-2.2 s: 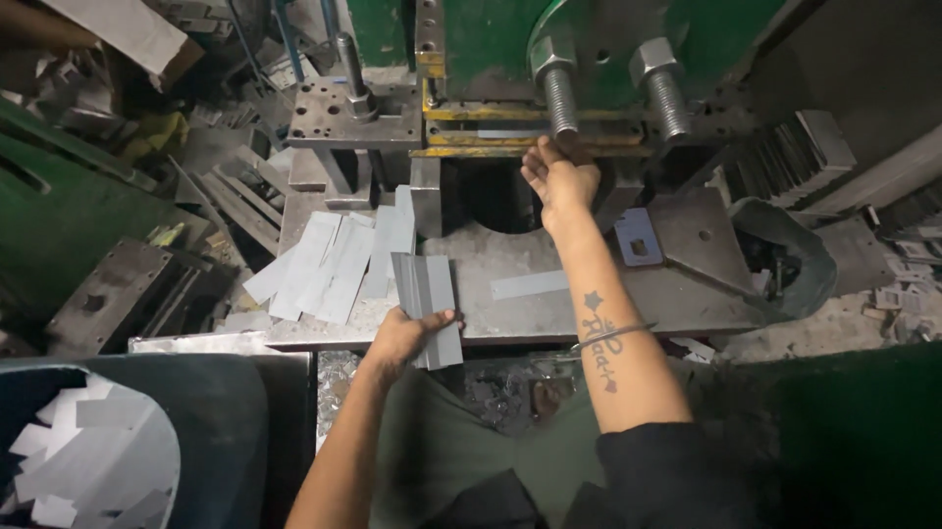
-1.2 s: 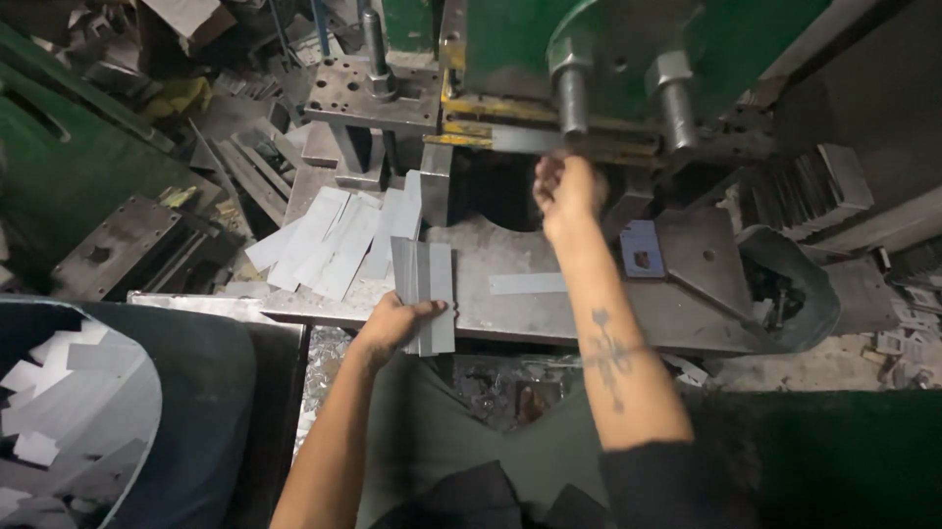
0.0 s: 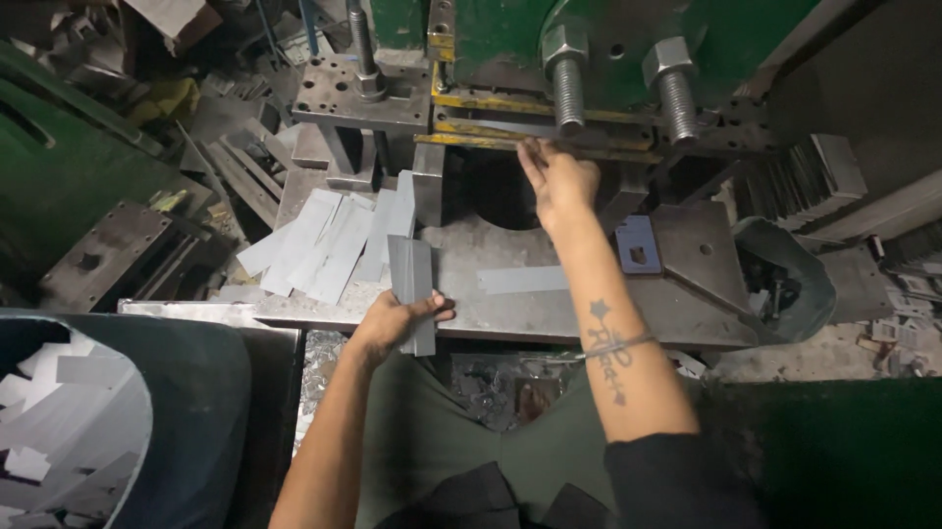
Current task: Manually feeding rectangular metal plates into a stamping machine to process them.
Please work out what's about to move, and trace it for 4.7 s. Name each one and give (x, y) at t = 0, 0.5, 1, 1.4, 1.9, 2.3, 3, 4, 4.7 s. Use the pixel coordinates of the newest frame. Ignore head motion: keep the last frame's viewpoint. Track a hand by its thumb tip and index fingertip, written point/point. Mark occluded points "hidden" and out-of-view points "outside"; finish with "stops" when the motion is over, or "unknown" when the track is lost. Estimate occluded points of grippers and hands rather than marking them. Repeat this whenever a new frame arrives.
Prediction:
grey metal plate: (533, 129) (531, 126) (531, 126) (531, 126) (531, 126) (530, 173) (528, 269) stops
left hand: (441, 301)/(433, 297) (443, 298)/(434, 298) (430, 298)/(436, 295) (442, 299)/(436, 298) (448, 307)/(428, 300) stops
right hand: (547, 144)/(546, 144) (552, 133)/(555, 140) (551, 134)/(555, 143) (548, 134)/(551, 142) (549, 133)/(554, 142) (554, 140)/(563, 139) (510, 272)/(510, 281) (553, 138)/(549, 141) (571, 136)/(577, 139)

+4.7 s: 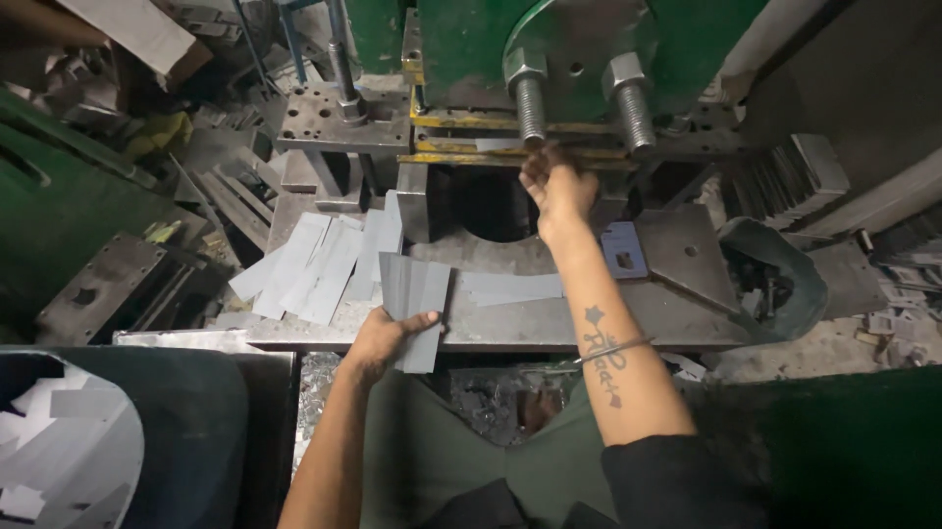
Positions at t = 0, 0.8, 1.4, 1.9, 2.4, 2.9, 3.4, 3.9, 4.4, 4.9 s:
grey metal plate: (527, 144) (516, 138) (517, 140) (517, 140) (521, 203) (525, 269) (514, 289) stops
grey metal plate: hidden hidden hidden hidden hidden hidden (466, 289) (517, 149) stops
left hand: (443, 320)/(422, 317) (444, 317)/(421, 313) (449, 315)/(423, 311) (439, 316)/(418, 317) (439, 317)/(417, 318) (436, 314)/(417, 314) (441, 317)/(429, 313) (455, 307)/(449, 308) stops
right hand: (551, 150)/(558, 153) (543, 152)/(542, 152) (532, 144)/(537, 155) (534, 150)/(540, 156) (530, 154)/(542, 154) (521, 276)/(519, 282) (470, 288)/(473, 286) (532, 159)/(539, 161) (531, 151)/(534, 159) (529, 157)/(527, 159)

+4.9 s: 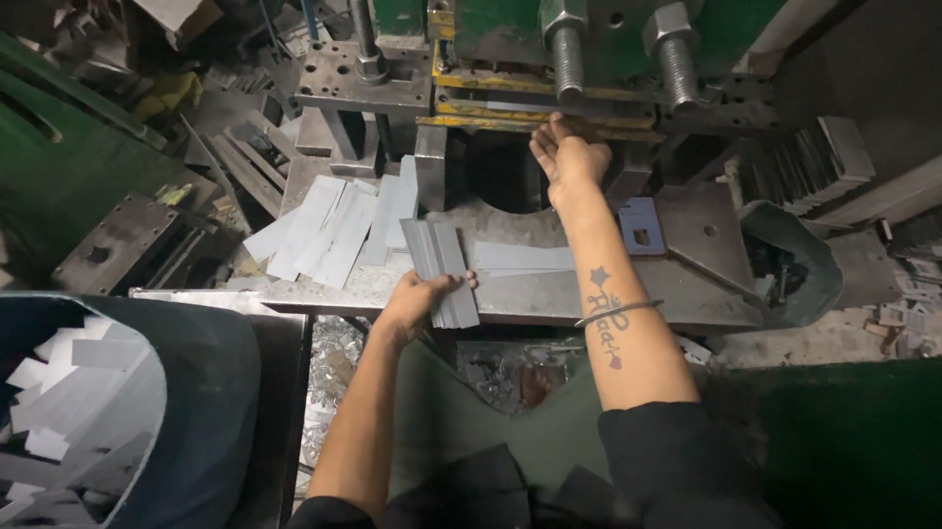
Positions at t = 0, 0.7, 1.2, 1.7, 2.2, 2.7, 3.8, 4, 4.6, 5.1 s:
grey metal plate: (540, 107) (543, 146) (547, 184) (534, 255) stops
grey metal plate: hidden hidden hidden (471, 269) (539, 105) stops
right hand: (557, 117)/(554, 119) (558, 127)/(568, 128) (552, 195)/(556, 196) (480, 268)/(484, 266) (553, 116)/(554, 115) (554, 110)/(553, 126) (556, 113)/(560, 131) (556, 112)/(559, 131) (562, 127)/(566, 125) (549, 123)/(552, 130)

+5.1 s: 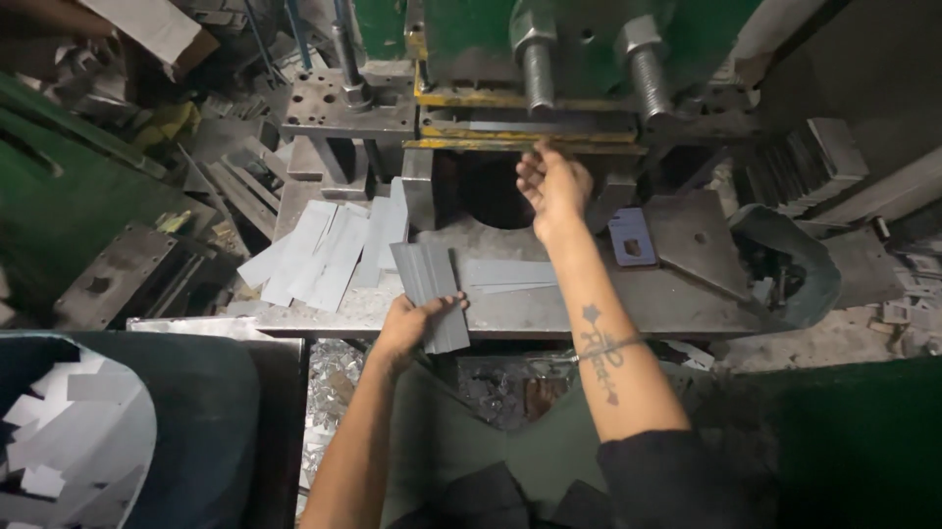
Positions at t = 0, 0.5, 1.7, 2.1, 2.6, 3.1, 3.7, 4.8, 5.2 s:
grey metal plate: (523, 126) (532, 234) (526, 271) (526, 271) (526, 271) (526, 271) hidden hidden hidden
grey metal plate: hidden hidden (524, 127) (528, 126) (528, 133) (527, 140) (528, 273) stops
grey metal plate: hidden hidden hidden hidden hidden hidden (468, 292) (525, 130) (525, 130)
right hand: (539, 145)/(542, 151) (534, 242)/(534, 246) (538, 135)/(536, 141) (546, 132)/(545, 139) (545, 145)/(546, 143) (540, 153)/(544, 153) (474, 284)/(481, 282) (541, 129)/(540, 145) (544, 136)/(544, 154)

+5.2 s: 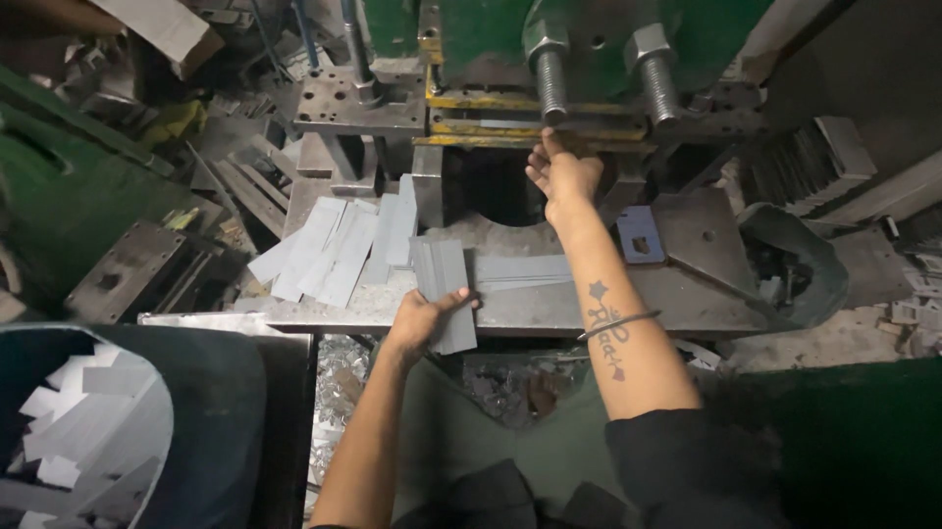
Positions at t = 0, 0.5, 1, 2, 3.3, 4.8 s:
right hand: (550, 130)/(550, 148) (551, 130)/(558, 148) (544, 129)/(546, 147) (554, 126)/(560, 131) (536, 141)/(536, 140) (544, 134)/(550, 135)

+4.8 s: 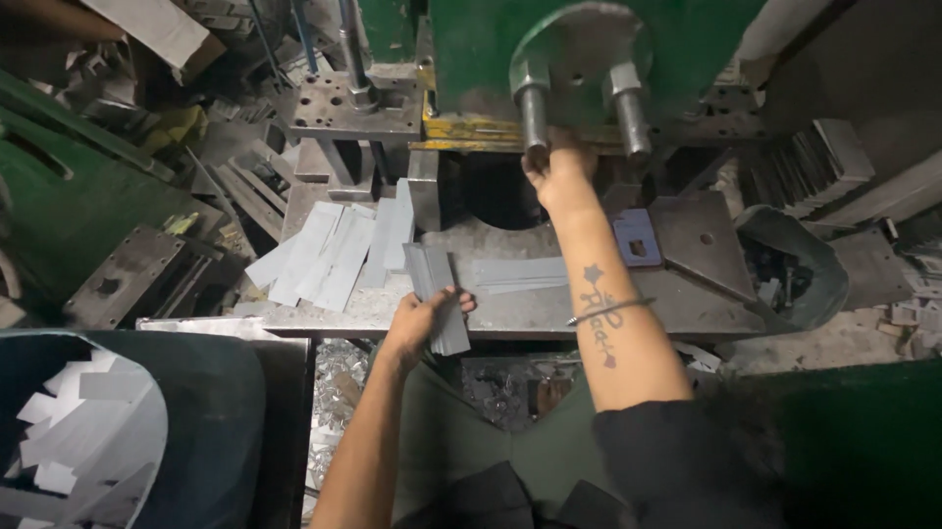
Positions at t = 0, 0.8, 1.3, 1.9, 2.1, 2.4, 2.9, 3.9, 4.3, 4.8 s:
grey metal plate: hidden (477, 286) (542, 131) (551, 310) stops
grey metal plate: hidden hidden hidden hidden hidden hidden hidden (494, 262) (541, 133) (543, 130)
right hand: (548, 132)/(555, 133) (487, 281)/(490, 279) (554, 148)/(556, 150) (561, 134)/(561, 142) (556, 134)/(557, 147) (556, 141)/(560, 149) (561, 137)/(567, 139) (503, 260)/(506, 255) (561, 143)/(561, 145) (568, 133)/(576, 148)

